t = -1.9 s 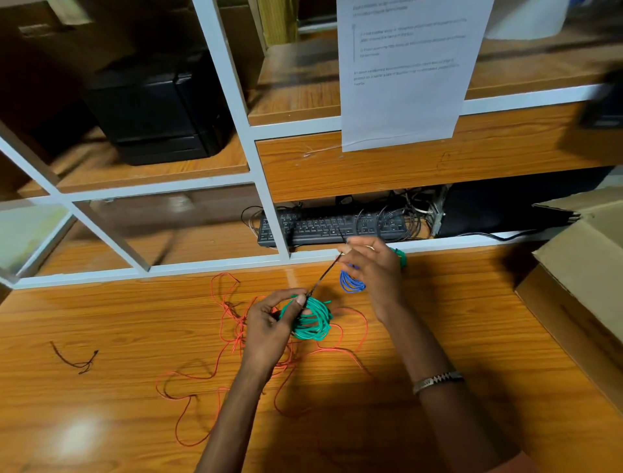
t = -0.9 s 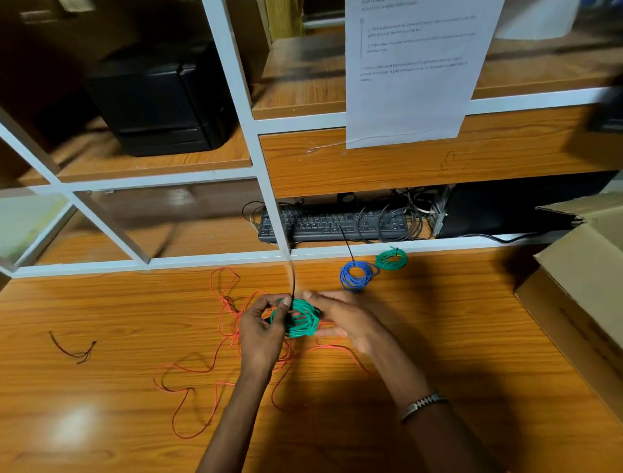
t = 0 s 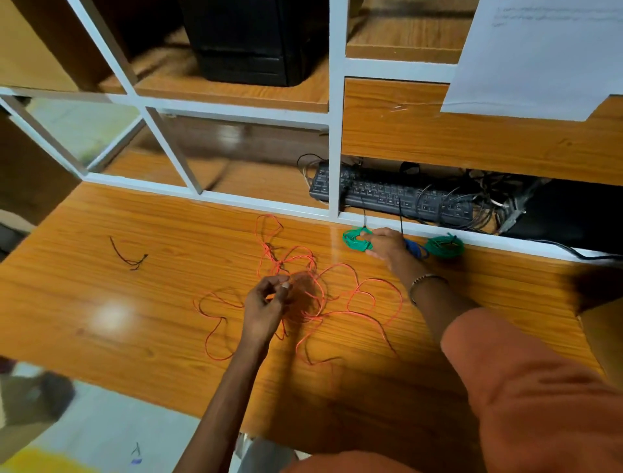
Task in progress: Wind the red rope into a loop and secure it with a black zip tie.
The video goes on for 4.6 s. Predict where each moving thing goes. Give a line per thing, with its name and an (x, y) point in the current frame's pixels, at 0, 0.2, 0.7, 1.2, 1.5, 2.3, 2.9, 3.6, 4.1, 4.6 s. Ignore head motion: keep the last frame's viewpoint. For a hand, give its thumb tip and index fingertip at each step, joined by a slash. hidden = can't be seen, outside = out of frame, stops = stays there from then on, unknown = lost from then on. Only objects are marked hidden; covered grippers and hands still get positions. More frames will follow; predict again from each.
red rope: (302, 290) (302, 290) (308, 295) (301, 265) (288, 248) (139, 216) (149, 232) (150, 215) (148, 224) (193, 246)
left hand: (286, 284)/(289, 286) (286, 296)/(290, 297) (318, 333)/(310, 342) (285, 235)/(287, 232) (294, 228)/(279, 216) (300, 190)/(311, 205) (313, 223)/(303, 240) (280, 194)/(289, 190) (317, 215)/(314, 186) (296, 212)/(306, 202)
right hand: (361, 236)/(367, 236) (361, 237)/(373, 220) (365, 326)/(386, 320) (359, 265)/(357, 268) (350, 239)/(343, 243) (315, 198)/(320, 216) (377, 166)/(362, 159) (332, 183)/(314, 192) (368, 200)/(373, 190) (323, 260)/(307, 268)

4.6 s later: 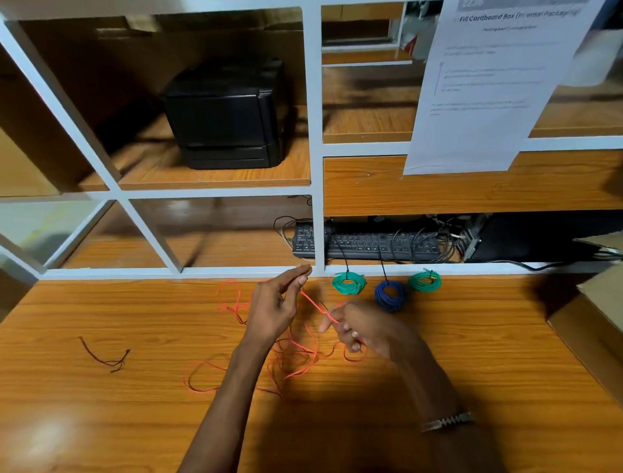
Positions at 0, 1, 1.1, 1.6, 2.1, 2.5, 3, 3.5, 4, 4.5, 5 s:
red rope: (302, 341) (300, 334) (300, 331) (295, 337) (296, 342) (301, 346) (300, 338) (299, 342) (306, 353) (300, 334) (304, 342)
left hand: (301, 277)/(308, 266) (270, 285)/(275, 298) (274, 281)/(277, 297) (274, 255)/(275, 263) (275, 266)/(270, 283) (310, 295)/(294, 316) (306, 269)/(298, 266) (281, 275)/(289, 279) (313, 277)/(321, 263) (225, 266)/(240, 283) (234, 277)/(236, 280)
right hand: (335, 318)/(322, 329) (382, 213)/(394, 253) (410, 201)/(394, 201) (364, 293)/(362, 303) (368, 267)/(379, 313) (409, 248)/(398, 243) (331, 283)/(321, 340) (383, 243)/(394, 286) (367, 281)/(371, 288) (350, 303)/(363, 341) (377, 274)/(373, 302)

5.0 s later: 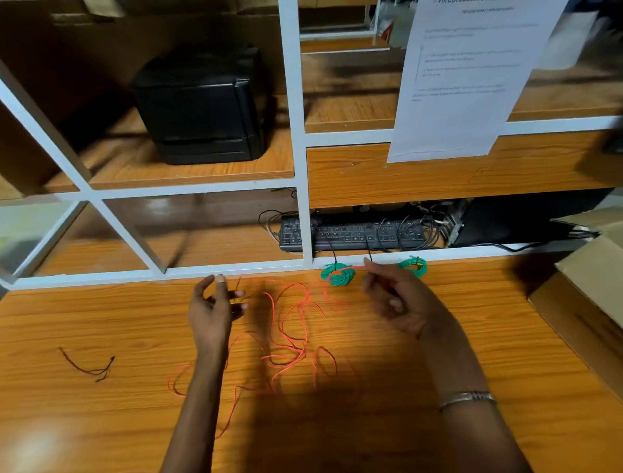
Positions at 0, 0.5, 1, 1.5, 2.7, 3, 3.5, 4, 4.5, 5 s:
red rope: (297, 336) (301, 339) (301, 342) (293, 342) (306, 352) (320, 321) (293, 326) (292, 331) (288, 334) (284, 339)
left hand: (221, 275)/(223, 277) (298, 267)/(311, 271) (310, 276)/(314, 297) (303, 288)/(295, 311) (327, 287)/(331, 298) (307, 269)/(310, 247) (282, 280)/(294, 293) (300, 265)/(300, 274) (271, 261)/(288, 277) (279, 269)/(281, 300)
right hand: (366, 263)/(364, 292) (328, 276)/(331, 313) (375, 238)/(372, 256) (438, 254)/(424, 241) (346, 257)/(340, 256) (309, 274)/(297, 348) (422, 221)/(397, 206) (329, 270)/(334, 321) (358, 243)/(333, 286) (334, 263)/(337, 273)

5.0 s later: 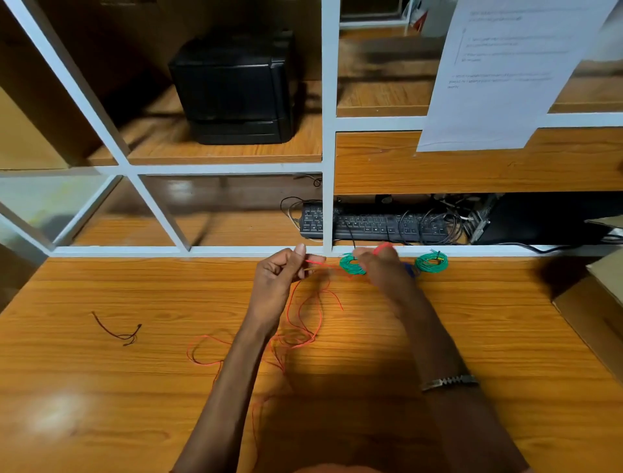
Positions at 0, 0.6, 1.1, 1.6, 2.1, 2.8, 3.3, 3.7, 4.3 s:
red rope: (304, 317) (327, 312) (409, 225) (353, 304) (396, 244) (343, 287) (420, 221) (345, 305) (400, 249)
left hand: (304, 248)/(304, 278) (265, 240)/(275, 261) (331, 275)/(317, 296) (346, 274)/(335, 271) (320, 269)/(307, 291) (305, 252)/(305, 268) (295, 254)/(299, 259) (301, 239)/(296, 249) (348, 273)/(347, 281)
right hand: (356, 248)/(358, 259) (305, 299)/(300, 313) (438, 198)/(395, 190) (342, 261)/(328, 329) (418, 215)/(379, 212) (332, 244)/(308, 312) (408, 198)/(408, 201) (329, 258)/(314, 330) (421, 218)/(386, 220)

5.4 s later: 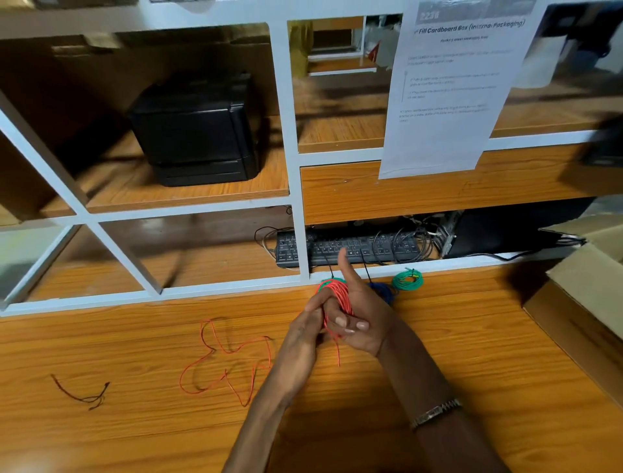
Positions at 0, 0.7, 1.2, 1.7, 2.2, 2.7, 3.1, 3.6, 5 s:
red rope: (338, 297) (330, 317) (320, 319) (325, 320) (294, 321) (248, 355) (158, 402) outside outside
black zip tie: (73, 396) (73, 396) (73, 396) (73, 396) (73, 396) (73, 396) (73, 396) (73, 396) (90, 385)
left hand: (317, 306)/(345, 322) (299, 307)/(317, 313) (296, 318)/(310, 316) (304, 326)/(314, 310) (271, 316)/(279, 303) (242, 352)/(243, 332) (143, 393)/(143, 371) outside outside
right hand: (335, 257)/(302, 311) (313, 276)/(279, 322) (305, 288)/(275, 331) (309, 289)/(275, 320) (306, 301)/(287, 309) (250, 329)/(236, 327) (156, 372)/(147, 373) (81, 419)/(86, 419) (83, 394)/(95, 387)

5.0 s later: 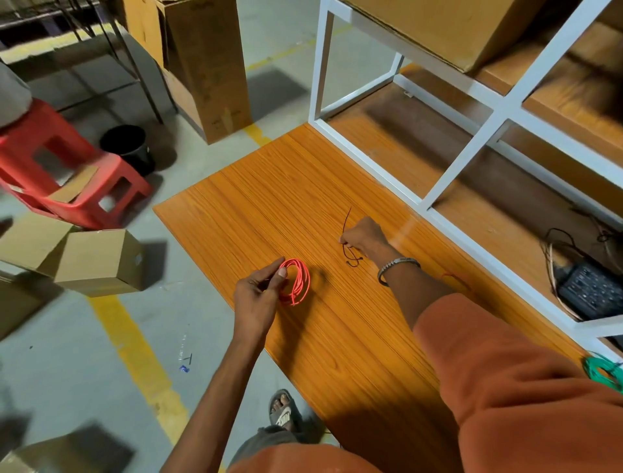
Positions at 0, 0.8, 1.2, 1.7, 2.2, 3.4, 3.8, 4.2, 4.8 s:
red rope: (295, 281) (349, 276) (379, 265) (479, 281) (565, 343) (583, 390) (582, 390) (578, 390) (600, 414)
black zip tie: (345, 237) (402, 249) (428, 250) (492, 309) (571, 316) (618, 365) (615, 361) (599, 374) outside
left hand: (281, 269)/(281, 259) (340, 263)/(339, 254) (371, 254)/(369, 244) (473, 269)/(472, 252) (559, 336)/(555, 314) (584, 370)/(588, 355) (583, 371)/(589, 357) (580, 373)/(590, 359) (607, 393)/(617, 371)
right hand: (339, 240)/(350, 244) (403, 245)/(398, 245) (429, 274)/(421, 269) (510, 334)/(497, 346) (575, 359)/(563, 363) outside outside outside outside

